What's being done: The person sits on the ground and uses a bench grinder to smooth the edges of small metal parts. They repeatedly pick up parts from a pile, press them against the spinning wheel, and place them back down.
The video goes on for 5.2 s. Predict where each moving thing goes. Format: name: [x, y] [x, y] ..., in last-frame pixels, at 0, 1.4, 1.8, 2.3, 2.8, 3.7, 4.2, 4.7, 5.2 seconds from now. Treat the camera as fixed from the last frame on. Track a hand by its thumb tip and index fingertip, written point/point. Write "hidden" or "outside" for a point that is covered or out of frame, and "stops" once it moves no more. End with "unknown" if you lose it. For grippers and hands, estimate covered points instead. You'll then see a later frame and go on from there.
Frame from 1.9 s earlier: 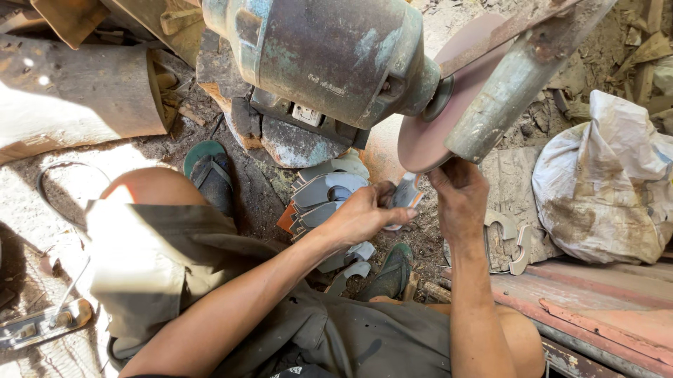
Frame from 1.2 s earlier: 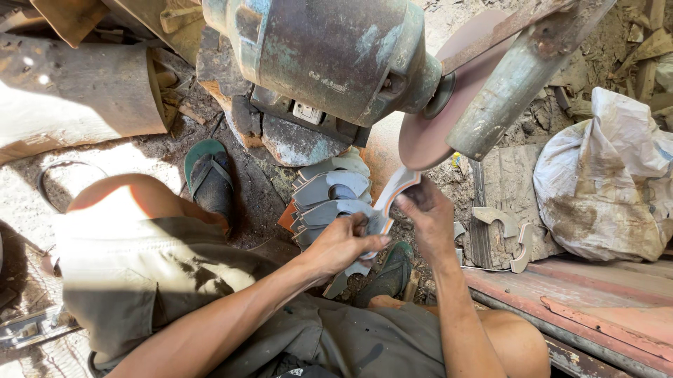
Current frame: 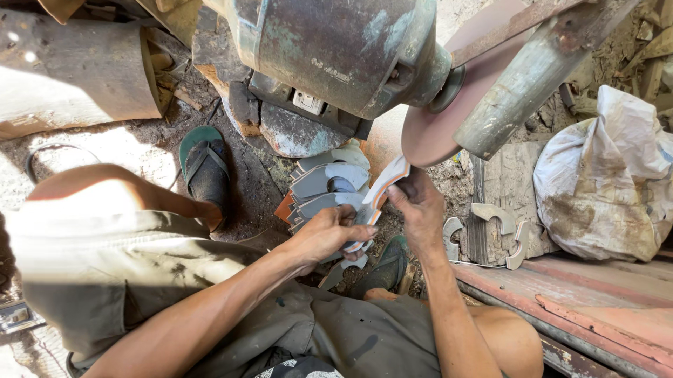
curved grey flat part: [380, 190] [335, 171] [338, 175] [324, 202] stops
curved grey flat part: [450, 235] [450, 235] [443, 236] [423, 207] [406, 193] [399, 177] [399, 187] [389, 221] [395, 202]
left hand: [374, 232]/[369, 224] [312, 208]/[320, 184] [332, 223]/[334, 193] [380, 245]/[374, 209] [401, 226]/[387, 198] [411, 187]/[390, 170] [407, 200]/[385, 180] [380, 263]/[363, 226] [392, 238]/[375, 204]
right hand: [389, 192]/[399, 166] [442, 245]/[451, 241] [434, 247]/[450, 239] [436, 211]/[446, 184] [425, 190]/[432, 150] [433, 156]/[435, 139] [429, 166]/[427, 141] [403, 222]/[412, 181] [413, 197]/[421, 159]

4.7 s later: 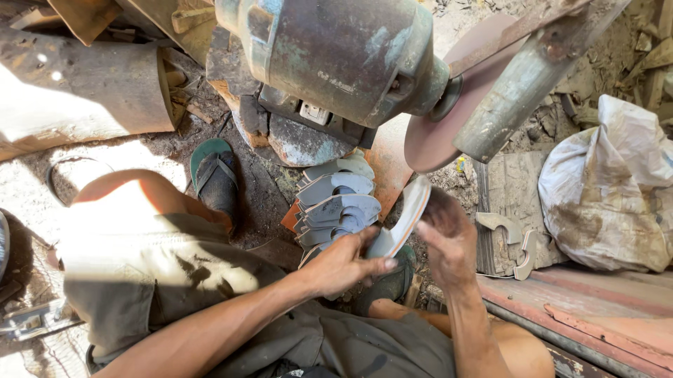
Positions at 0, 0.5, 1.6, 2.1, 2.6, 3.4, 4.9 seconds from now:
curved grey flat part: [405, 222] [411, 203] [401, 212] [418, 215] [422, 185] [418, 190] [408, 196]
left hand: [396, 263]/[377, 227] [408, 238]/[389, 205] [390, 256]/[379, 217] [396, 228]/[385, 213] [425, 219]/[409, 195] [424, 204]/[406, 188] [417, 211]/[403, 198]
right hand: [419, 223]/[427, 182] [430, 198]/[436, 161] [411, 221]/[422, 182] [441, 209]/[446, 184] [437, 182]/[457, 145] [441, 168]/[450, 144] [437, 171]/[443, 146]

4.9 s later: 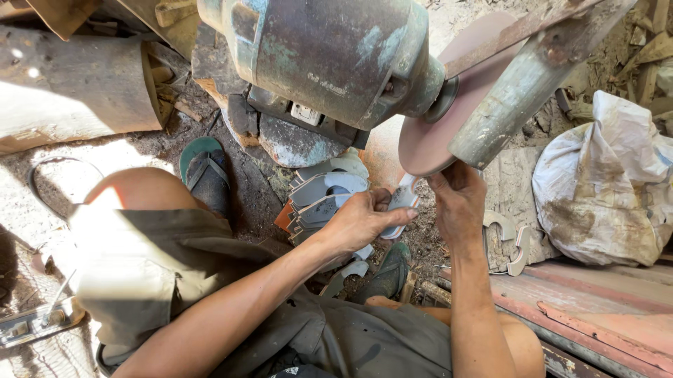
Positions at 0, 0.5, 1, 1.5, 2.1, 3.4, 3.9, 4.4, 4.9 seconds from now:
curved grey flat part: [403, 200] [384, 199] [387, 194] [391, 199] [374, 201] [351, 183] [357, 183] [333, 185] [333, 185]
curved grey flat part: [501, 220] [501, 220] [501, 220] [501, 220] [501, 220] [501, 220] [485, 220] [436, 211] [410, 188]
left hand: [411, 214]/[397, 200] [385, 230]/[378, 226] [391, 220]/[382, 223] [394, 230]/[379, 218] [369, 249]/[352, 228] [324, 213]/[324, 180] [341, 214]/[338, 182] [410, 249]/[395, 212] [403, 211]/[385, 183]
right hand: [432, 174]/[437, 149] [399, 190]/[406, 166] [405, 181]/[412, 161] [412, 190]/[421, 164] [393, 207]/[406, 179] [459, 222]/[480, 213] [473, 217]/[489, 215] [421, 234]/[446, 188] [429, 177]/[440, 141]

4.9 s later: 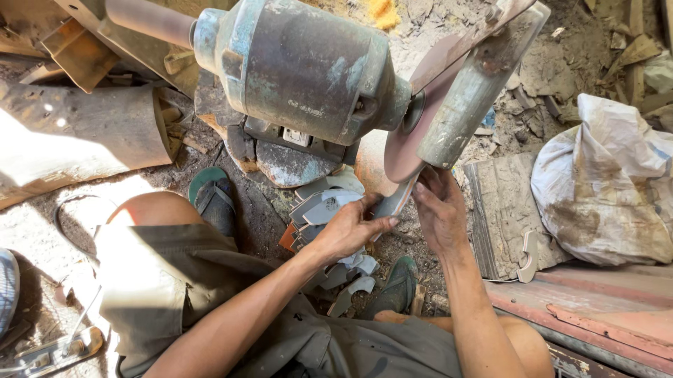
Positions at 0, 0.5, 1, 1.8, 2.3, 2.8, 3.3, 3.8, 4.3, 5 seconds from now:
curved grey flat part: [397, 200] [392, 193] [392, 195] [389, 210] [385, 201] [387, 228] [386, 211] [389, 215] [388, 219] [389, 226]
left hand: [397, 222]/[380, 198] [397, 206]/[379, 185] [398, 208]/[380, 188] [390, 232]/[378, 211] [395, 213]/[382, 193] [376, 269]/[367, 233] [379, 242]/[372, 212] [379, 248]/[371, 213] [375, 257]/[367, 221] [366, 260]/[360, 222]
right hand: [416, 189]/[425, 155] [420, 173]/[418, 156] [418, 175]/[414, 159] [411, 197]/[413, 166] [411, 177]/[410, 158] [398, 232]/[406, 190] [398, 207]/[410, 170] [405, 218]/[419, 178] [403, 227]/[415, 187] [409, 224]/[416, 198]

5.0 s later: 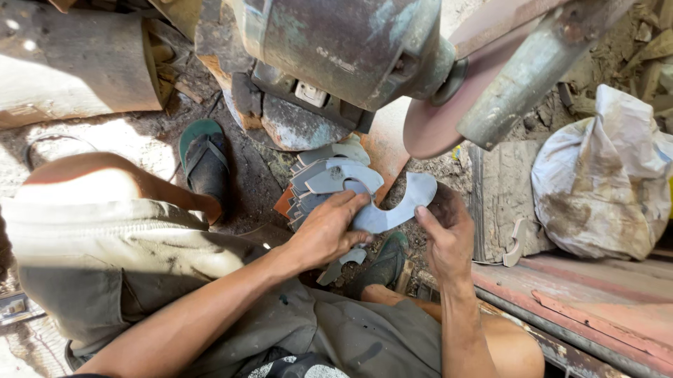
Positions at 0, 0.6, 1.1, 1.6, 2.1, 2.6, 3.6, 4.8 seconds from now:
curved grey flat part: [401, 211] [420, 178] [414, 182] [407, 185] [392, 190] [396, 189] [380, 188] [372, 185]
left hand: [370, 243]/[366, 203] [413, 218]/[401, 198] [424, 202]/[412, 182] [414, 204]/[402, 187] [389, 231]/[379, 216] [404, 217]/[393, 201] [382, 230]/[368, 215] [364, 229]/[347, 205]
right hand: [420, 210]/[430, 183] [430, 182]/[452, 145] [439, 161]/[446, 143] [430, 165]/[437, 141] [402, 193]/[406, 174] [419, 170]/[424, 145] [396, 186]/[406, 160] [394, 187]/[403, 161]

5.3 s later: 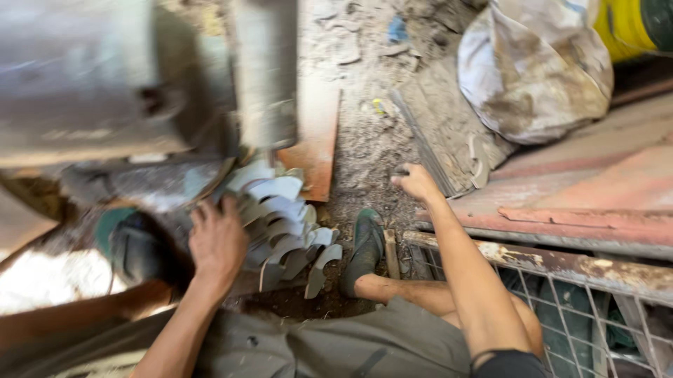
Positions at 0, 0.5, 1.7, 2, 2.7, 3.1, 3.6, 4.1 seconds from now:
curved grey flat part: [242, 178] [260, 158] hidden hidden hidden hidden hidden hidden
curved grey flat part: [480, 163] [492, 164] [367, 225] [311, 225] [277, 182] [275, 182] [270, 180] [273, 203]
left hand: [232, 220]/[226, 198] [248, 216]/[228, 203] [329, 267]/[319, 217] [320, 259]/[301, 208] [311, 194]/[289, 172] [308, 185]/[290, 168] [307, 179]/[300, 171] [310, 218]/[300, 198]
right hand: [392, 180]/[396, 168] [466, 187]/[498, 183] [396, 198]/[386, 189] [349, 170]/[339, 159] [310, 147]/[307, 124] [312, 143]/[308, 127] [313, 139]/[305, 126] [298, 177]/[299, 140]

